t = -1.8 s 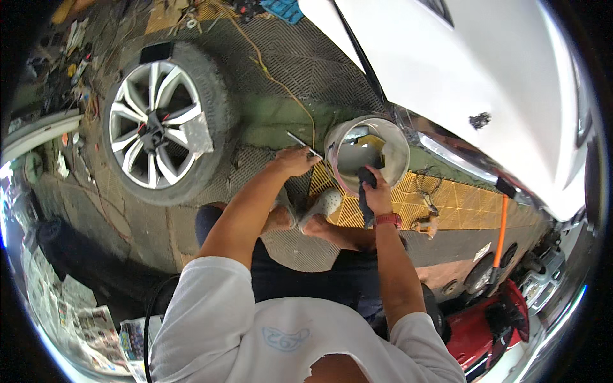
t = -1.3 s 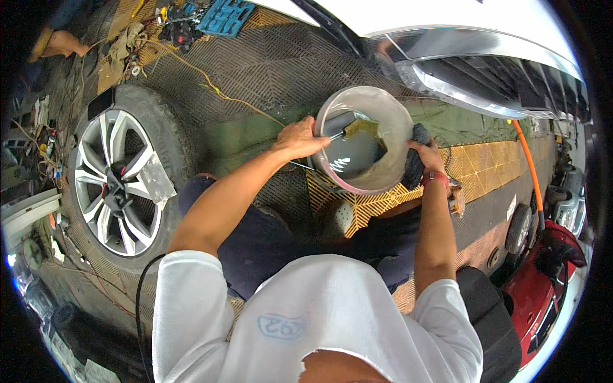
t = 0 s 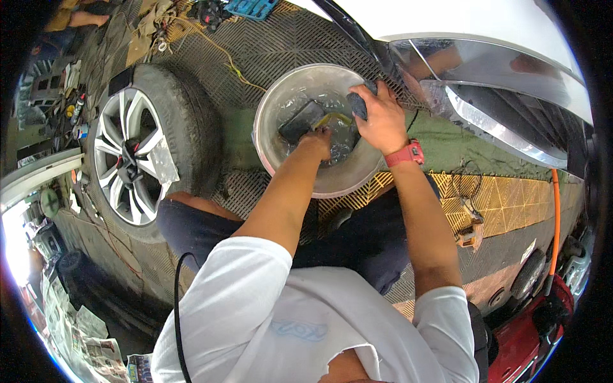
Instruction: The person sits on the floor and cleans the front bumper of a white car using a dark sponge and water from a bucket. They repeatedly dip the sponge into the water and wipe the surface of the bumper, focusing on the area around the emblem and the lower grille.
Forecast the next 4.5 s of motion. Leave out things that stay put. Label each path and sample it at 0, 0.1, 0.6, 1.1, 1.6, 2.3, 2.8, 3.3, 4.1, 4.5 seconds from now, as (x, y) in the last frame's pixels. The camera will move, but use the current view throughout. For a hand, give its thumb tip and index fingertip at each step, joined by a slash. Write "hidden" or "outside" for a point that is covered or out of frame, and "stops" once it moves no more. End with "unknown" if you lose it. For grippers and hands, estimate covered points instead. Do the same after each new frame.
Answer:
bunch of dark sandpaper sheets: (308, 123) (304, 124) (331, 136) (326, 129) (343, 121) (340, 133) (335, 125) (329, 117) (328, 113) (324, 103)
left hand: (325, 158)/(327, 132) (323, 160)/(324, 136) (337, 140)/(331, 130) (330, 103)/(329, 114) (335, 93)/(328, 103) (329, 148)/(323, 121) (328, 87)/(322, 100) (321, 86)/(324, 98) (323, 147)/(320, 135) (321, 150)/(319, 125)

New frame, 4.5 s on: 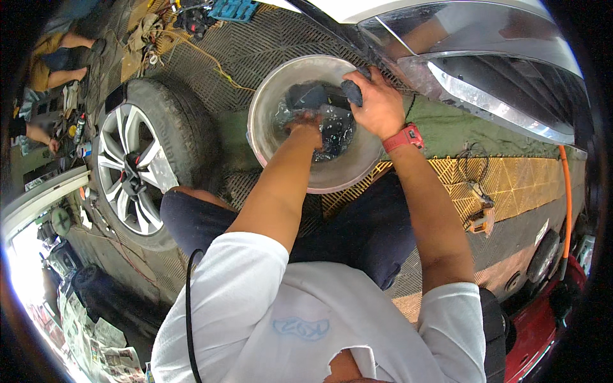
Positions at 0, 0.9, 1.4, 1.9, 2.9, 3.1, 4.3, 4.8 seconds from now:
worn sandpaper piece with whitish patch: hidden hidden hidden hidden hidden hidden (294, 125) (318, 92)
bunch of dark sandpaper sheets: (314, 98) (318, 113) (314, 109) (319, 108) (308, 105) (310, 105) (323, 99) (323, 99)
left hand: (317, 146)/(313, 120) (321, 120)/(310, 119) (325, 99)/(319, 106) (326, 83)/(320, 89) (303, 149)/(297, 140) (306, 155)/(301, 145) (317, 124)/(301, 106) (308, 93)/(300, 90)

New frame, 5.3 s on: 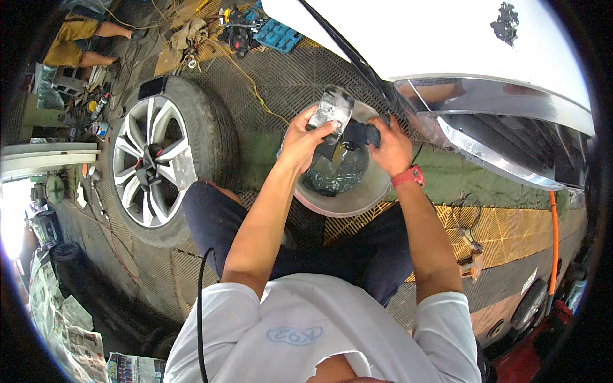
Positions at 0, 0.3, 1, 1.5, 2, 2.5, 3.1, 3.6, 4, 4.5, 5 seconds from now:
dark grey cloth: (373, 134) (373, 133) (379, 139) (375, 181) (377, 138) (381, 139) (381, 134) (377, 134) (378, 136) (383, 137) (385, 141)
worn sandpaper piece with whitish patch: (331, 113) (326, 113) (323, 131) (340, 146) (309, 98) (320, 59) (315, 69) (318, 121) (322, 71) (327, 61) (338, 60)
left hand: (336, 124)/(333, 110) (319, 117)/(313, 108) (322, 135)/(321, 116) (335, 129)/(330, 127) (309, 89)/(314, 85) (334, 50)/(334, 56) (335, 63)/(326, 59) (304, 96)/(312, 82) (319, 61)/(322, 61) (327, 52)/(332, 54) (338, 50)/(337, 55)
right hand: (373, 143)/(371, 120) (373, 142)/(372, 119) (375, 147)/(375, 125) (359, 152)/(360, 136) (369, 135)/(380, 110) (373, 134)/(383, 113) (373, 135)/(383, 113) (370, 135)/(380, 113) (371, 134)/(381, 113) (374, 137)/(385, 114) (376, 139)/(385, 115)

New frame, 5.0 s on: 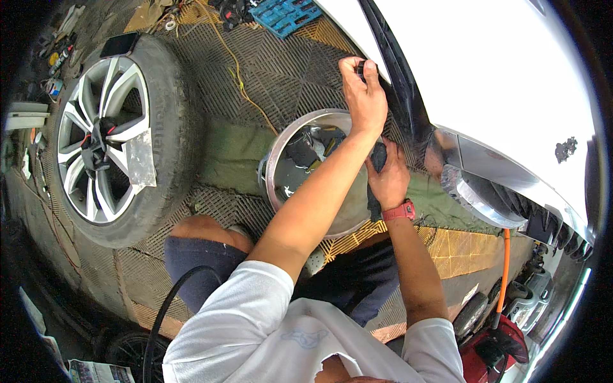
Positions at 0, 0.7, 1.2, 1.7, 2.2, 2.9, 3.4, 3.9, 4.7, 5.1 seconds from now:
worn sandpaper piece with whitish patch: (363, 69) (363, 66) (358, 61) (355, 62) (355, 63) (349, 55) (345, 49) (348, 70) (355, 71) (343, 62)
left hand: (370, 60)/(361, 63) (368, 55)/(356, 55) (365, 51)/(359, 54) (364, 50)/(357, 54) (362, 52)/(355, 57) (359, 49)/(352, 53) (362, 46)/(351, 50) (363, 59)/(353, 60) (366, 60)/(356, 65) (360, 48)/(348, 50)

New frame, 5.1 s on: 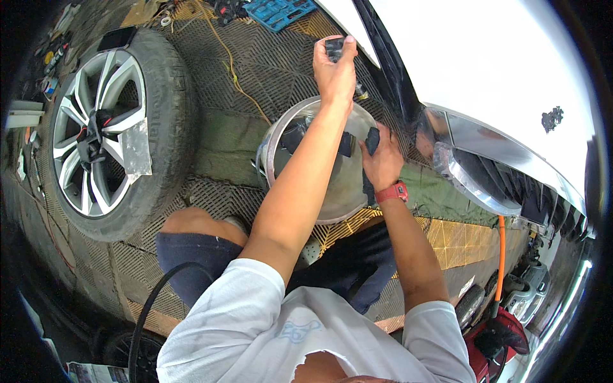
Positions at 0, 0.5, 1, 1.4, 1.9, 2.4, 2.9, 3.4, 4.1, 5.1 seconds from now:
dark grey cloth: (372, 146) (372, 145) (361, 161) (340, 153) (343, 168) (341, 161) (345, 160) (358, 163) (372, 166) (371, 161)
worn sandpaper piece with whitish patch: (336, 52) (336, 74) (321, 87) (335, 102) (334, 116) (328, 109) (326, 121) (337, 119) (347, 65) (347, 51)
left hand: (352, 38)/(341, 41) (325, 46)/(338, 33) (317, 62)/(317, 41) (333, 69)/(351, 73) (336, 91)/(338, 87) (333, 81)/(332, 90) (338, 91)/(337, 101) (349, 106)/(352, 106) (351, 60)/(344, 50) (360, 41)/(351, 44)
right hand: (362, 143)/(379, 123) (364, 142)/(380, 122) (351, 138)/(367, 123) (331, 119)/(350, 112) (350, 117)/(350, 119) (347, 109)/(349, 115) (353, 105)/(353, 113) (352, 119)/(365, 123) (362, 145)/(381, 133) (365, 146)/(382, 138)

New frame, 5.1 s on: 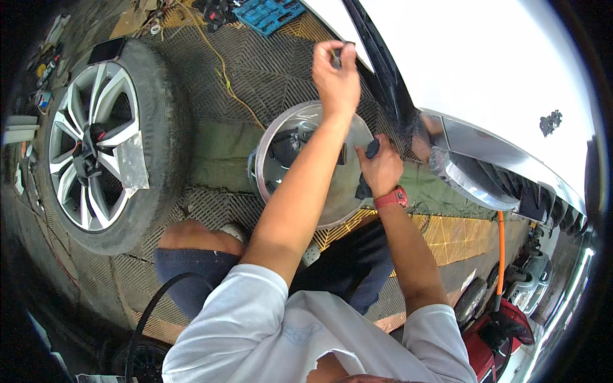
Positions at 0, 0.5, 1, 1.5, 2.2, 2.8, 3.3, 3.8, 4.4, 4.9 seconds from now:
worn sandpaper piece with whitish patch: (339, 56) (329, 56) (343, 62) (331, 55) (346, 69) (335, 58) (341, 62) (332, 61) (334, 50) (339, 54)
left hand: (352, 45)/(343, 48) (344, 45)/(335, 49) (356, 51)/(346, 54) (337, 46)/(335, 46) (360, 56)/(351, 57) (346, 49)/(340, 50) (353, 51)/(346, 52) (348, 51)/(340, 53) (348, 44)/(341, 49) (353, 47)/(343, 48)

